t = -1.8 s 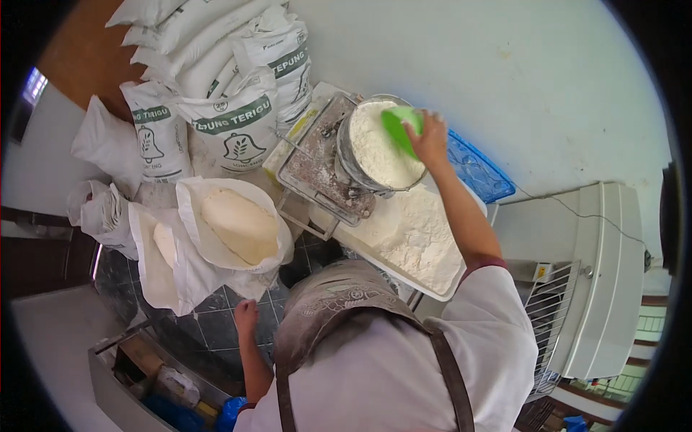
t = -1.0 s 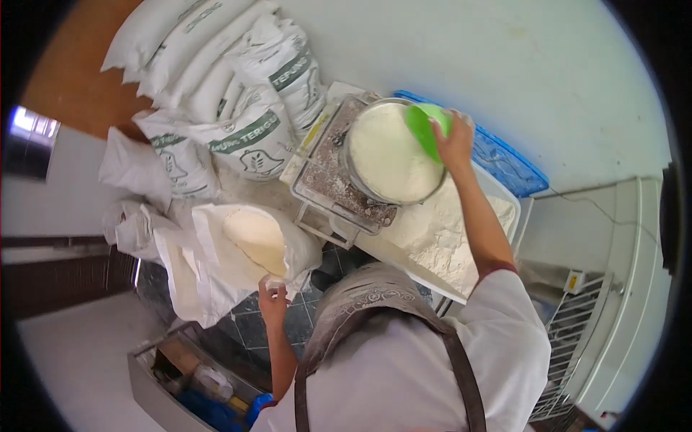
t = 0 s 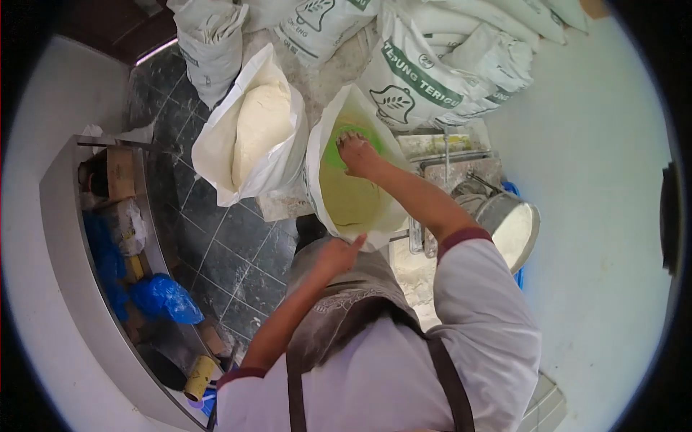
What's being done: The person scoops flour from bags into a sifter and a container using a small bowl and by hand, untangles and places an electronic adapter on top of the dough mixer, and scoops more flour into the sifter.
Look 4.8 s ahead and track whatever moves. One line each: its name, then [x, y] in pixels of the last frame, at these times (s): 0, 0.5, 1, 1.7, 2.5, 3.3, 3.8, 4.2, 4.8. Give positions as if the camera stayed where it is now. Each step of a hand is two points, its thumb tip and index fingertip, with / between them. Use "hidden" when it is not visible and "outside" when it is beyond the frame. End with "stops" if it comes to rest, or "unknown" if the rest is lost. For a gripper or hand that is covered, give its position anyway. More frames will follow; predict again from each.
green plastic scoop bowl: [348, 146] [339, 155] [347, 190] [346, 186] [345, 179] [361, 174] [408, 170] [517, 227] [545, 243]
left hand: [359, 241]/[346, 252] [348, 225]/[349, 233] [343, 222]/[344, 229] [345, 235]/[344, 247] [341, 232]/[337, 241] [288, 238]/[290, 248] [243, 241]/[245, 248] [311, 254]/[305, 249] [375, 244]/[373, 242]
right hand: [348, 171]/[340, 137] [334, 165]/[341, 149] [334, 194]/[337, 188] [327, 190]/[332, 182] [335, 144]/[345, 151] [384, 141]/[380, 155] [456, 167]/[435, 164] [547, 238]/[531, 231] [550, 239]/[562, 239]

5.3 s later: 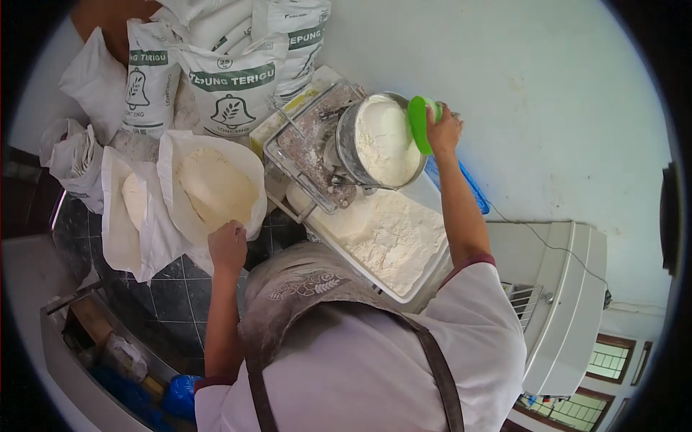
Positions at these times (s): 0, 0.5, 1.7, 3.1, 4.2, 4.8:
green plastic scoop bowl: [421, 124] [410, 133] [417, 115] [436, 196] [381, 264] [417, 249]
left hand: [243, 228]/[241, 228] [239, 232]/[235, 231] [231, 237]/[226, 233] [268, 221]/[266, 216] [371, 263]/[371, 251] [414, 237]/[410, 241]
right hand: [424, 105]/[436, 102] [414, 114]/[428, 108] [422, 109]/[433, 101] [438, 216]/[437, 211] [387, 285]/[391, 277] [412, 294]/[450, 283]

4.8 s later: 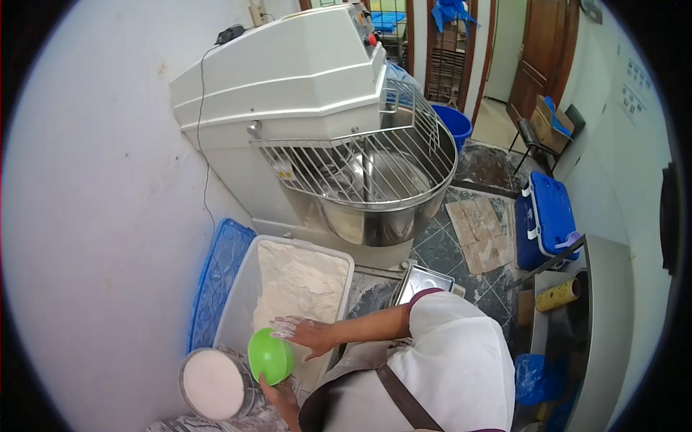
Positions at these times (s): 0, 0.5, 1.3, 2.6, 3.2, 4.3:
green plastic scoop bowl: [270, 355] [297, 317] [292, 316] [265, 315] [204, 387] [219, 398]
left hand: [260, 372]/[268, 363] [270, 324]/[288, 321] [264, 375]/[270, 372] [236, 411]/[245, 420] [233, 408]/[234, 425] [231, 412]/[222, 425]
right hand: [305, 359]/[275, 333] [319, 325]/[297, 312] [306, 324]/[295, 303] [261, 310]/[260, 298] [195, 381]/[185, 376] [213, 392]/[200, 395]

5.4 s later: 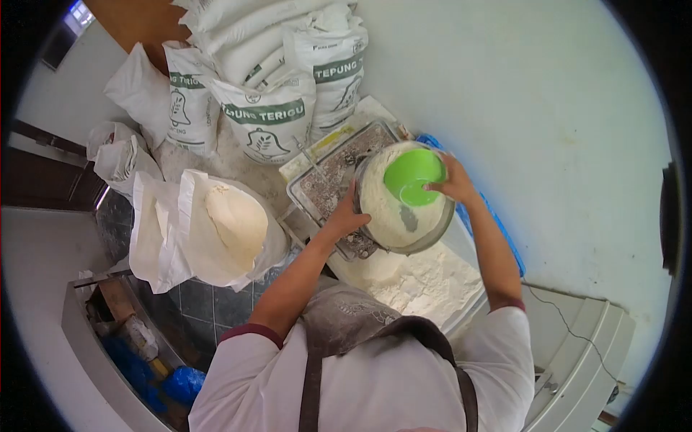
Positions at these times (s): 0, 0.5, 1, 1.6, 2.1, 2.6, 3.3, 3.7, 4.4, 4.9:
green plastic scoop bowl: [414, 177] [445, 227] [425, 317] [342, 363] [301, 307] [291, 279] [380, 293] [363, 297] [209, 205] hidden
left hand: [369, 216]/[352, 176] [370, 212]/[356, 190] [388, 281]/[392, 281] [323, 369]/[327, 362] [256, 335]/[259, 322] [234, 331]/[231, 321] [239, 320]/[240, 313] [219, 313]/[223, 308] [194, 274]/[197, 283] [191, 254]/[193, 259]
right hand: [428, 188]/[429, 155] [465, 235]/[454, 233] [442, 332]/[434, 315] [355, 370]/[350, 354] [320, 319]/[314, 310] [313, 278]/[304, 272] [402, 303]/[399, 293] [385, 305]/[383, 297] [209, 223]/[215, 193] [209, 219]/[205, 207]

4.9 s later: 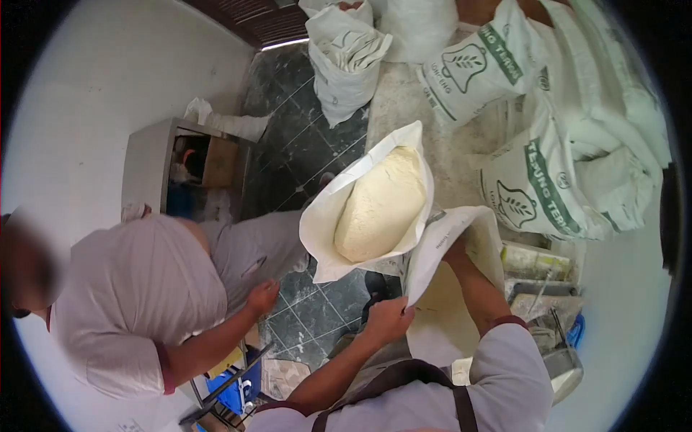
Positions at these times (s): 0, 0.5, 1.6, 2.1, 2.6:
green plastic scoop bowl: hidden hidden [425, 296] [436, 290] [448, 297]
left hand: [411, 306]/[405, 307] [413, 302]/[401, 305] [407, 308]/[401, 307] [403, 295]/[392, 296] [403, 294]/[394, 293]
right hand: [428, 239]/[433, 220] [418, 247]/[421, 231] [421, 270]/[430, 267] [453, 261]/[455, 265] [478, 269]/[471, 277]

